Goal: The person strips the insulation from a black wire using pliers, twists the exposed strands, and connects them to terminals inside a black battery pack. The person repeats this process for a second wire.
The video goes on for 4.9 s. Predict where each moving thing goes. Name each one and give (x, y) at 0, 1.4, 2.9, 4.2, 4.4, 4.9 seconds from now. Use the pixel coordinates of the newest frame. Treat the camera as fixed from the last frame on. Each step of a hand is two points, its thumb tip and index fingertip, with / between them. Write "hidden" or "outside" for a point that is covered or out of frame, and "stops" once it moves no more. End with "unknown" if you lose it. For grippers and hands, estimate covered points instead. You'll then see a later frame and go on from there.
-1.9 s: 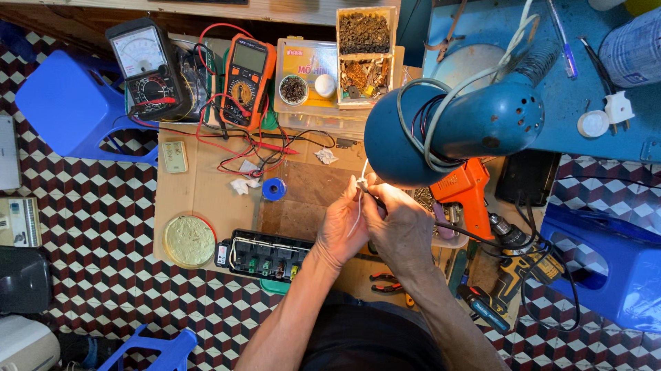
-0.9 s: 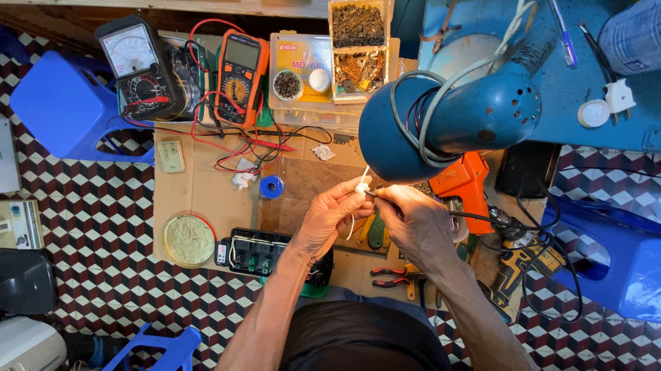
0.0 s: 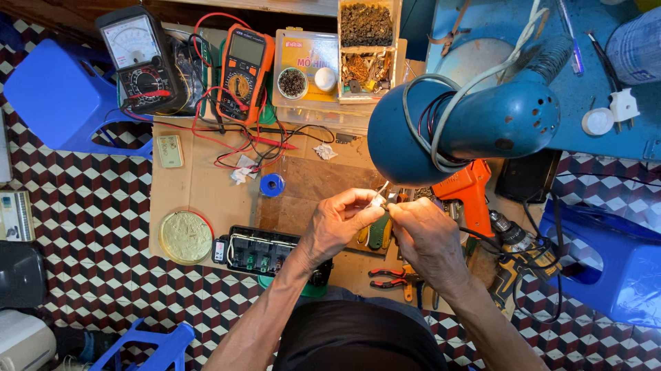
black cable with white wire ends: (467, 231) (477, 251) (471, 237) (468, 236) (470, 236) (460, 240)
left hand: (376, 212)/(379, 200) (392, 223)/(391, 216) (382, 230)/(378, 220) (381, 236)/(386, 227) (370, 240)/(375, 233) (340, 246)/(346, 235)
right hand: (391, 223)/(391, 210) (402, 229)/(400, 209) (394, 229)/(390, 221) (398, 234)/(393, 245) (394, 238)/(385, 247) (392, 248)/(383, 256)

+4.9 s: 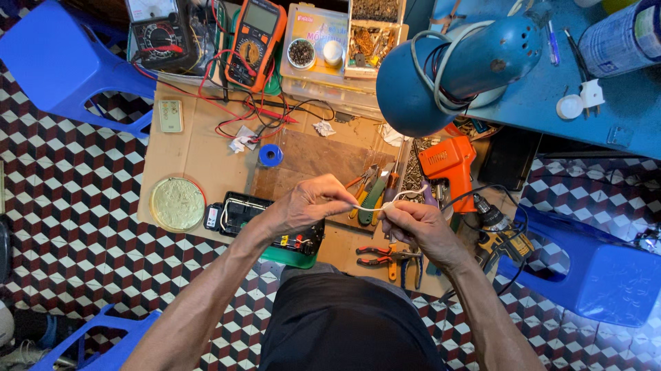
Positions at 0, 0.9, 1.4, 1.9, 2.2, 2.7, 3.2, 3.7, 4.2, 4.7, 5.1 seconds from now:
black cable with white wire ends: (454, 201) (396, 238) (366, 240) (365, 235) (368, 237) (379, 252) (387, 240) (389, 244) (392, 236) (385, 232) (385, 222)
left hand: (344, 204)/(349, 195) (316, 177)/(324, 168) (291, 182)/(304, 174) (287, 175)/(299, 173) (297, 221)/(305, 215) (307, 242)/(306, 238) (308, 244)/(312, 236) (309, 243)/(312, 235) (324, 227)/(321, 225) stops
right hand: (391, 210)/(381, 221) (318, 233)/(325, 227) (311, 233)/(309, 224) (309, 230)/(308, 220) (309, 230)/(309, 220) (329, 242)/(335, 239) (338, 234)/(342, 233) (340, 236)/(346, 235) (342, 233)/(347, 231) (338, 239)/(337, 240) (340, 225)/(338, 221)

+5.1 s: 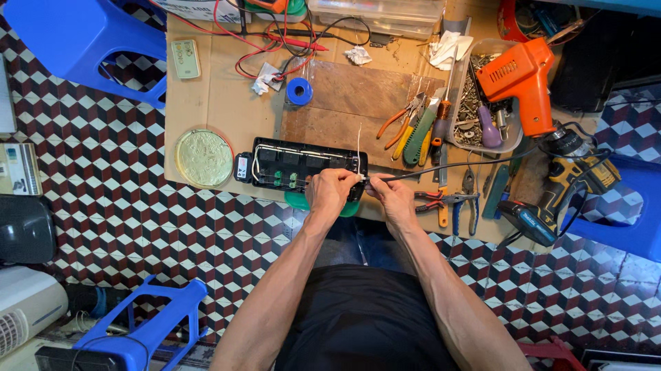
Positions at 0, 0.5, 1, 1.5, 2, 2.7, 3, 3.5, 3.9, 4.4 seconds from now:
black cable with white wire ends: (428, 170) (428, 171) (426, 169) (428, 168) (427, 165) (423, 152) (425, 158) (428, 156) (430, 160) (429, 162)

